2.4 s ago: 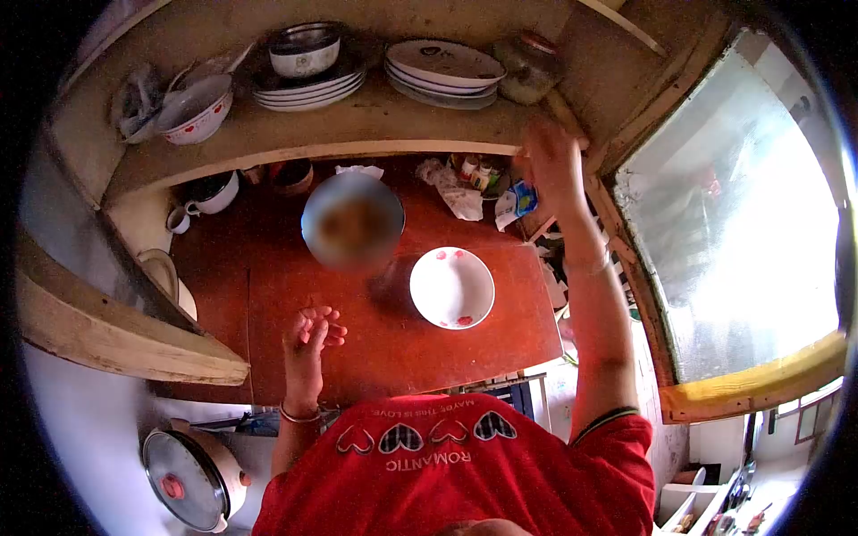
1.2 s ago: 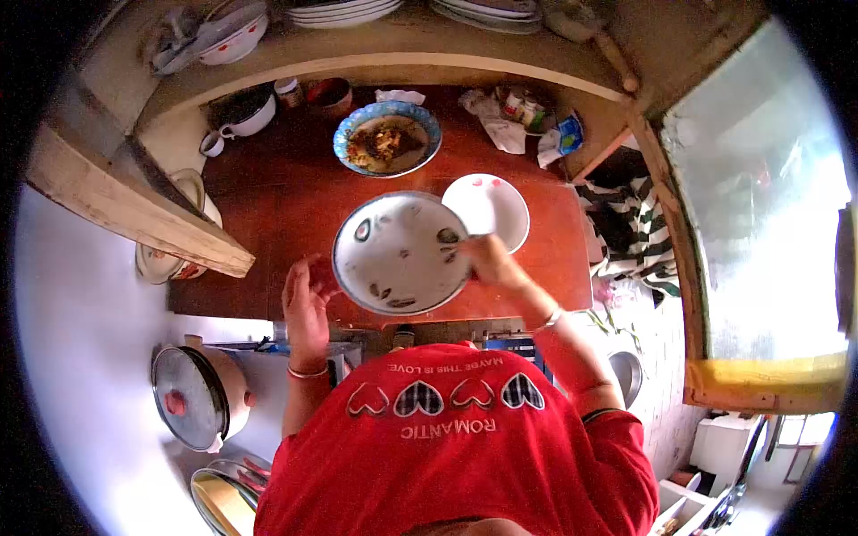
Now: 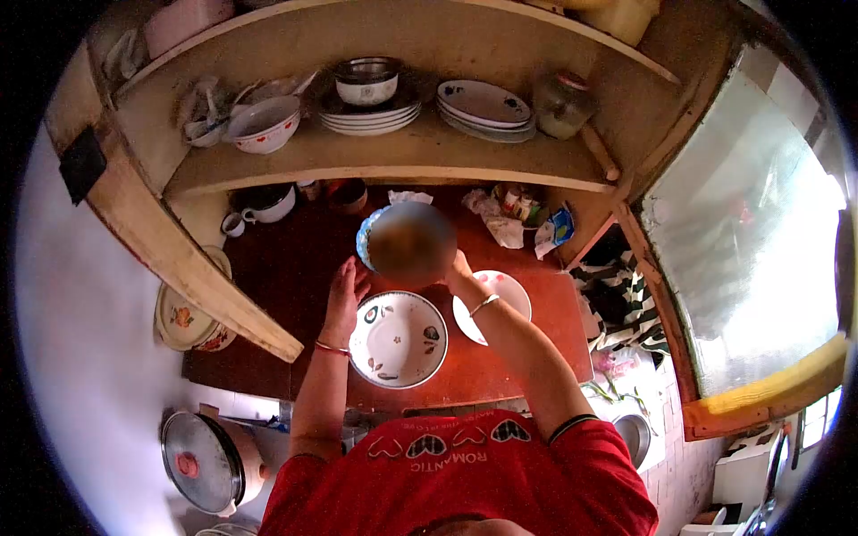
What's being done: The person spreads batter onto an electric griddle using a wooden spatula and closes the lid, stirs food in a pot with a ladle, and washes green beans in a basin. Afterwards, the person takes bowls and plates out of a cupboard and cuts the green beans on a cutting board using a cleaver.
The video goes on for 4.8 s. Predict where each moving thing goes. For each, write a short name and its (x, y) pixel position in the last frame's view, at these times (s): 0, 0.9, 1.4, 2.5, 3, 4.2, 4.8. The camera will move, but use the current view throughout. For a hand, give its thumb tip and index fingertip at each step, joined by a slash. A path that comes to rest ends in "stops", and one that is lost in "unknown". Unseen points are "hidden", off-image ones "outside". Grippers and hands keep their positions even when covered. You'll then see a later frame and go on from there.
yellow blue-rimmed bowl of food: (405, 243) (509, 146) (482, 87) (502, 79) (501, 82) hidden (494, 94)
wood-framed glass cupboard door: (150, 221) (150, 221) (150, 221) (150, 221) (150, 221) (150, 221) (175, 174)
left hand: (349, 265)/(356, 258) (373, 303)/(384, 290) (360, 255)/(368, 236) (469, 103)/(458, 91) (476, 227)/(478, 198) (236, 406)/(234, 383) (296, 336)/(267, 306)
right hand: (439, 248)/(431, 250) (572, 152)/(556, 150) (544, 90)/(529, 94) (545, 75)/(527, 86) (545, 75)/(527, 83) (652, 364)/(647, 350) (601, 372)/(579, 350)

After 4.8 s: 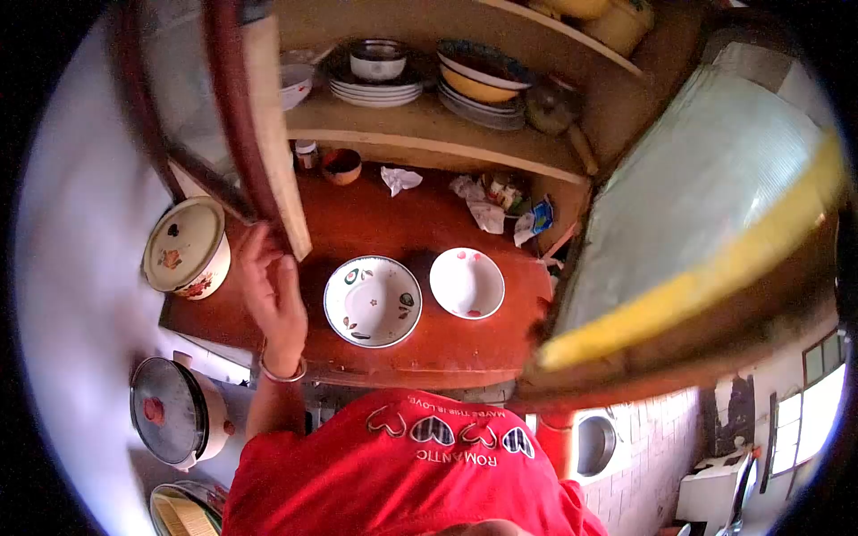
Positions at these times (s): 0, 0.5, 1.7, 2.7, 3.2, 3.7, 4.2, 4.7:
white deep plate with leaf pattern: (373, 301) (373, 301) hidden outside outside hidden hidden hidden
wood-framed glass cupboard door: (201, 107) (238, 63) hidden hidden hidden hidden hidden hidden
glass cupboard door with yellow edge: (690, 221) (535, 64) hidden hidden hidden hidden hidden hidden
left hand: (285, 257)/(264, 227) (358, 189)/(332, 151) (519, 407)/(522, 379) outside outside unknown
right hand: (565, 334)/(545, 313) (447, 167)/(435, 174) (546, 490)/(547, 482) outside outside unknown

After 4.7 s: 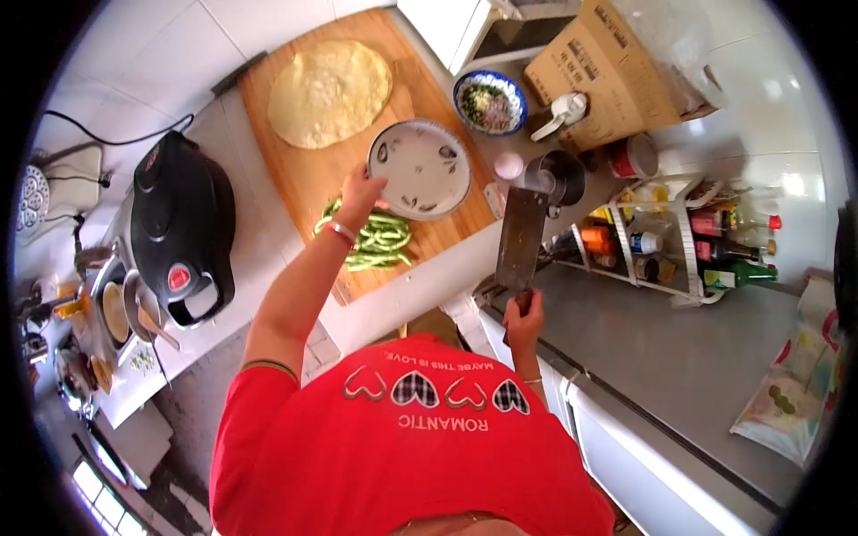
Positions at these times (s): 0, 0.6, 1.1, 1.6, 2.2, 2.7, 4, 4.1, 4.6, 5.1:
white deep plate with leaf pattern: (418, 169) (436, 155) stops
metal cleaver: (520, 239) (495, 241) (461, 269) (443, 276) (444, 259) (450, 249) (446, 264) (447, 264) (457, 257) (448, 259)
pile of green beans: (371, 237) (371, 237) (360, 233) (342, 217) (326, 215) (327, 213) (321, 223) stops
small bunch of green beans: hidden hidden hidden hidden hidden hidden (381, 252) (380, 253) (391, 242) (394, 239)
left hand: (385, 179)/(384, 171) (364, 207)/(362, 199) (387, 279)/(388, 239) (361, 239)/(364, 205) (330, 242)/(326, 209) (340, 232)/(341, 201) (373, 277)/(384, 258) (372, 284)/(384, 264) (392, 260)/(399, 240) (398, 251)/(403, 225)
right hand: (512, 301)/(520, 292) (500, 300)/(504, 295) (470, 319)/(473, 317) (443, 327)/(447, 328) (454, 310)/(460, 312) (471, 298)/(472, 292) (464, 311)/(467, 310) (465, 311)/(468, 311) (472, 305)/(476, 305) (463, 311)/(469, 299)

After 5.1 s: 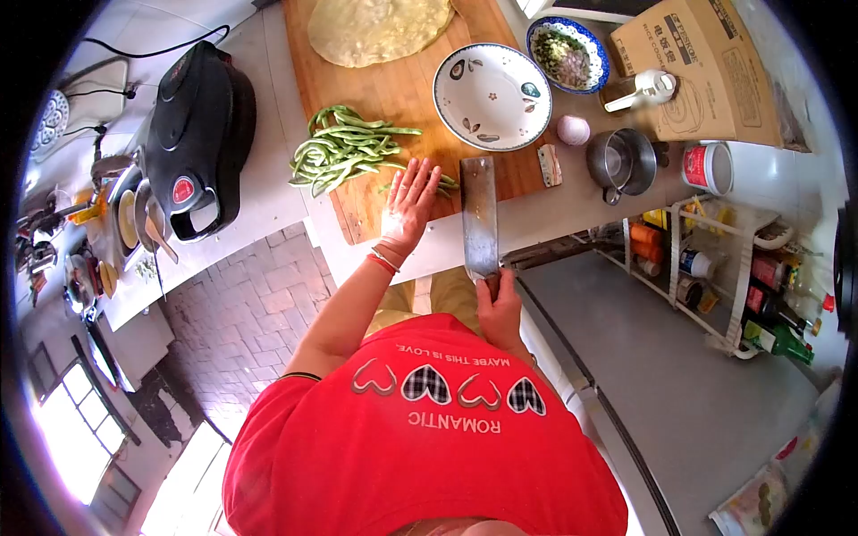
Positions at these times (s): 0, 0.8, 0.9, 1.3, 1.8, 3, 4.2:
metal cleaver: (480, 218) (466, 223) (466, 222) (471, 226) (460, 200) (448, 212) (433, 216)
small bunch of green beans: (422, 181) (412, 181) (414, 180) (417, 179) (415, 178) (403, 184) (390, 187)
left hand: (423, 196)/(436, 167) (413, 196)/(419, 176) (414, 194)/(422, 175) (414, 191)/(424, 177) (415, 191)/(422, 178) (402, 195)/(407, 183) (387, 200)/(392, 184)
right hand: (482, 283)/(493, 271) (474, 282)/(475, 284) (472, 278)/(474, 283) (481, 281)/(485, 287) (461, 251)/(466, 258) (454, 265)/(459, 268) (438, 270)/(449, 272)

